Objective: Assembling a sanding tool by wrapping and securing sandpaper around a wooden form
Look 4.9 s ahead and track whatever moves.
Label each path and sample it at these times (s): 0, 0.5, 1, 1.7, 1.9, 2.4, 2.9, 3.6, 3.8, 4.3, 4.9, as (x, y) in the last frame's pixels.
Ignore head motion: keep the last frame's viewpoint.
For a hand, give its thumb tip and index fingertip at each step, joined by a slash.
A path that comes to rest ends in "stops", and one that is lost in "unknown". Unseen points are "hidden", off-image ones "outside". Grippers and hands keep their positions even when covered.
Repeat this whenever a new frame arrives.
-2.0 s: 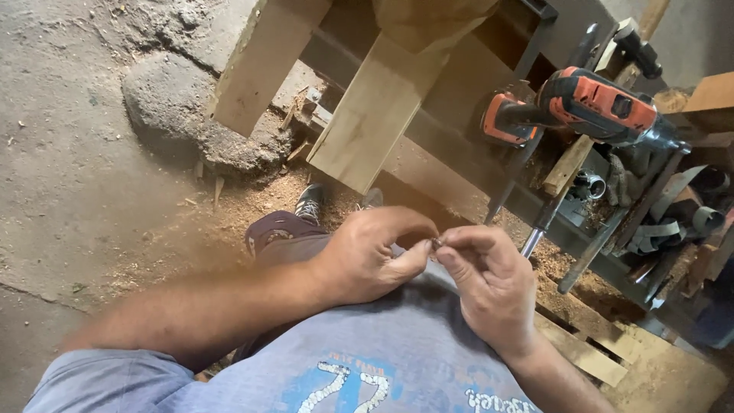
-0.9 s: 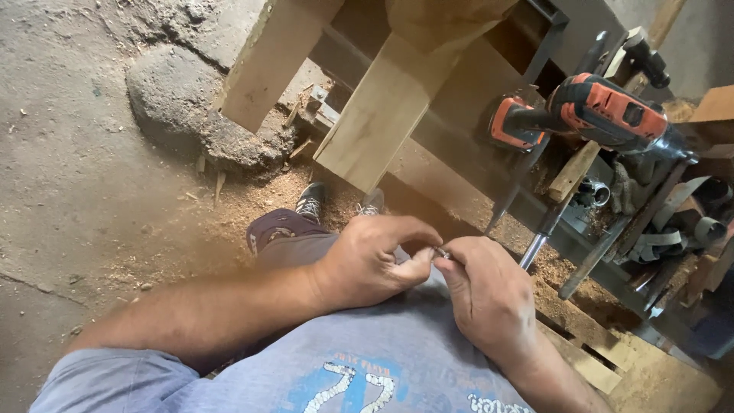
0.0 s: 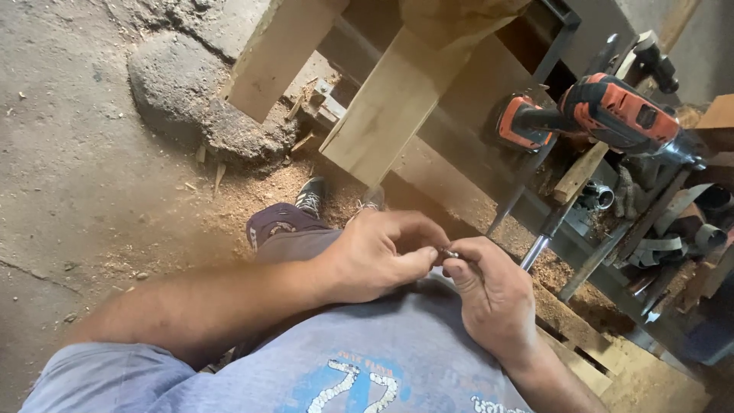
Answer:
small metal bit: (448, 254) (445, 258) (437, 252) (431, 241) (426, 238) hidden hidden (493, 301) (523, 334) (566, 402) (515, 396)
left hand: (432, 252)/(444, 251) (442, 262)/(437, 252) (424, 244)/(432, 252) (422, 245)/(422, 246) (420, 244)/(421, 242) (418, 244)/(412, 247) (429, 251)/(417, 254) (485, 299)/(489, 294) (517, 336)/(521, 330) (559, 410)/(569, 400) (506, 394)/(508, 384)
right hand: (451, 264)/(446, 256) (445, 266)/(445, 257) (440, 262)/(439, 256) (443, 248)/(437, 236) (434, 246)/(431, 231) (434, 242)/(430, 234) (444, 253)/(434, 239) (503, 315)/(484, 296) (531, 344)/(507, 334) (569, 406)/(549, 398) (521, 411)/(508, 393)

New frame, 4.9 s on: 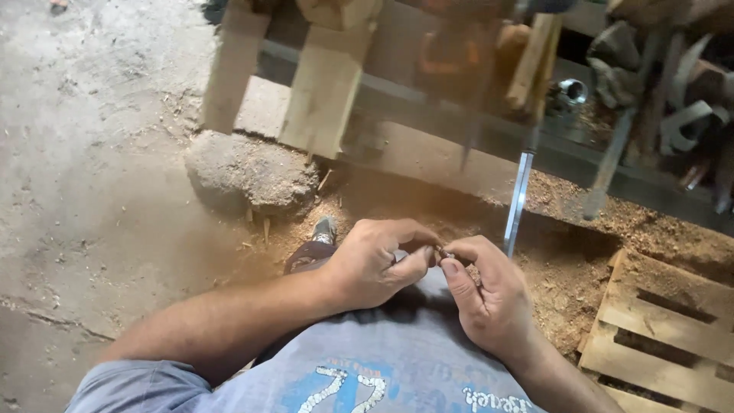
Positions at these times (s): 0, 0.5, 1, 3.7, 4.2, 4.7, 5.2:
small metal bit: (443, 252) (284, 230) (282, 246) hidden hidden hidden hidden
left hand: (427, 249)/(436, 245) (273, 240)/(279, 234) (267, 257)/(269, 256) (337, 217)/(334, 223) (363, 230)/(356, 246) (412, 240)/(400, 247) (472, 288)/(467, 288)
right hand: (447, 263)/(442, 257) (283, 236)/(283, 223) (271, 255)/(282, 248) (344, 225)/(365, 237) (374, 245)/(392, 245) (453, 255)/(462, 264) (510, 286)/(513, 299)

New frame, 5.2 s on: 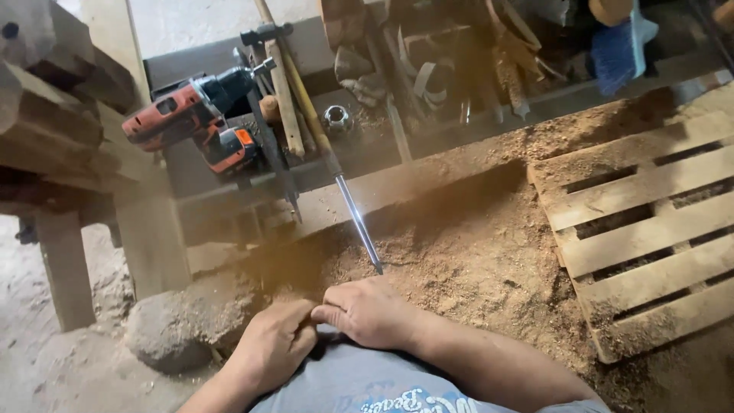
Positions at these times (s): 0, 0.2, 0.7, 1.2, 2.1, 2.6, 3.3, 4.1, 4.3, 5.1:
small metal bit: hidden hidden (330, 314) (432, 249) (596, 144) (624, 81) (719, 42) (686, 32) (667, 29) (608, 35)
long sandpaper strip: (515, 25) (515, 25) (515, 25) (515, 25) (515, 25) (515, 25) outside outside (572, 1) (597, 28)
left hand: (308, 328)/(306, 330) (319, 332)/(313, 336) (325, 322)/(313, 330) (458, 285)/(460, 281) (598, 138)/(592, 142) (574, 28)/(563, 33) outside/(533, 11) outside outside (609, 12)/(606, 5)
right hand: (313, 313)/(341, 315) (326, 310)/(344, 323) (330, 323)/(336, 318) (465, 285)/(466, 289) (598, 154)/(588, 152) (624, 85)/(619, 83) (720, 48)/(716, 44) (684, 39)/(686, 31) (664, 39)/(668, 29) (613, 35)/(607, 37)

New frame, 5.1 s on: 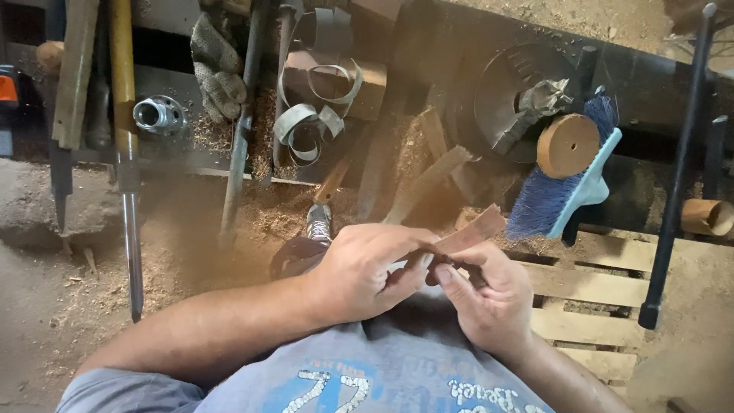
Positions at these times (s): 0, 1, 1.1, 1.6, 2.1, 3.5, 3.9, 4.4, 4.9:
small metal bit: (442, 259) hidden hidden hidden hidden hidden hidden hidden (462, 279)
long sandpaper strip: (434, 243) (372, 233) (352, 228) (354, 226) (355, 227) (346, 229) (356, 232) (366, 227) (445, 255)
left hand: (427, 256)/(434, 243) (433, 268)/(426, 270) (434, 271)/(433, 266) (452, 281)/(446, 272) (452, 285)/(449, 276) (433, 299)/(438, 276) (452, 299)/(452, 282) (464, 297)/(463, 278) (440, 275)/(443, 256)
right hand: (442, 268)/(443, 259) (440, 269)/(433, 273) (444, 271)/(431, 309) (455, 268)/(444, 313) (459, 273)/(448, 306) (450, 278)/(448, 302) (452, 287)/(455, 308) (452, 277)/(461, 304) (469, 279)/(452, 305)

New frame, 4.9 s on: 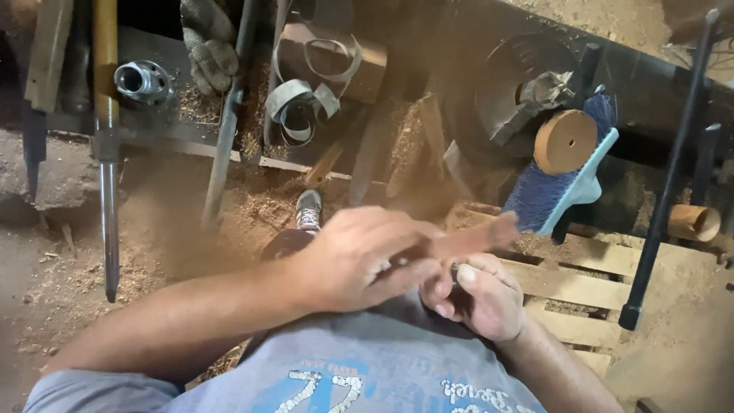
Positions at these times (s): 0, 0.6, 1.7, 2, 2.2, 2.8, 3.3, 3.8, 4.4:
long sandpaper strip: (438, 245) (438, 237) (344, 202) (341, 200) (342, 201) (342, 204) (308, 184) (439, 250) (443, 231)
left hand: (434, 264)/(437, 245) (436, 259)/(419, 260) (430, 244)/(429, 241) (422, 247)/(423, 243) (439, 255)/(440, 240) (427, 267)/(444, 247) (389, 229)/(392, 225) (442, 267)/(428, 274) (438, 249)/(435, 236)
right hand: (462, 271)/(443, 297) (441, 266)/(429, 293) (455, 255)/(428, 267) (456, 247)/(442, 293) (446, 261)/(442, 287) (445, 256)/(434, 288) (464, 264)/(442, 284) (458, 264)/(441, 295) (441, 265)/(434, 264)

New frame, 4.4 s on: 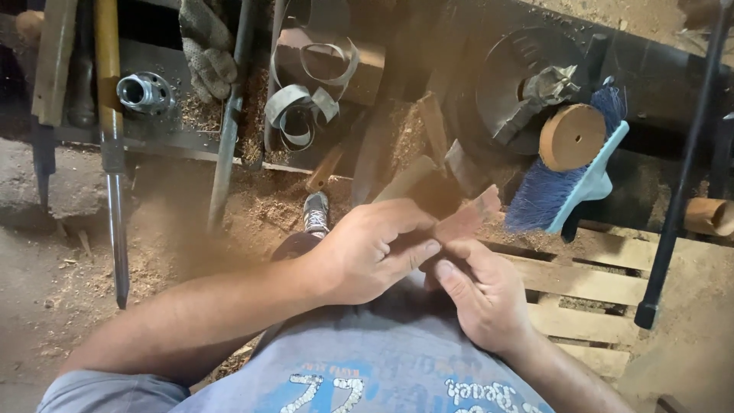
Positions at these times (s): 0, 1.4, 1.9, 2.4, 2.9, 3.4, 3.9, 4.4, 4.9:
small metal bit: hidden hidden hidden hidden hidden (453, 260) (445, 252) (437, 245) (436, 241)
long sandpaper strip: (440, 231) (332, 208) (329, 210) (328, 204) (328, 201) (305, 193) (351, 199) (356, 195) (348, 203)
left hand: (435, 249)/(433, 236) (428, 252)/(436, 234) (440, 258)/(438, 241) (432, 252)/(445, 237) (426, 252)/(443, 240) (404, 229)/(426, 218) (454, 236)/(443, 263) (437, 217)/(439, 215) (415, 233)/(411, 247)
right hand: (441, 265)/(434, 264) (449, 254)/(426, 283) (453, 251)/(430, 258) (450, 252)/(449, 284) (449, 255)/(438, 282) (454, 262)/(440, 279) (455, 261)/(421, 269) (443, 256)/(429, 253) (446, 248)/(435, 240)

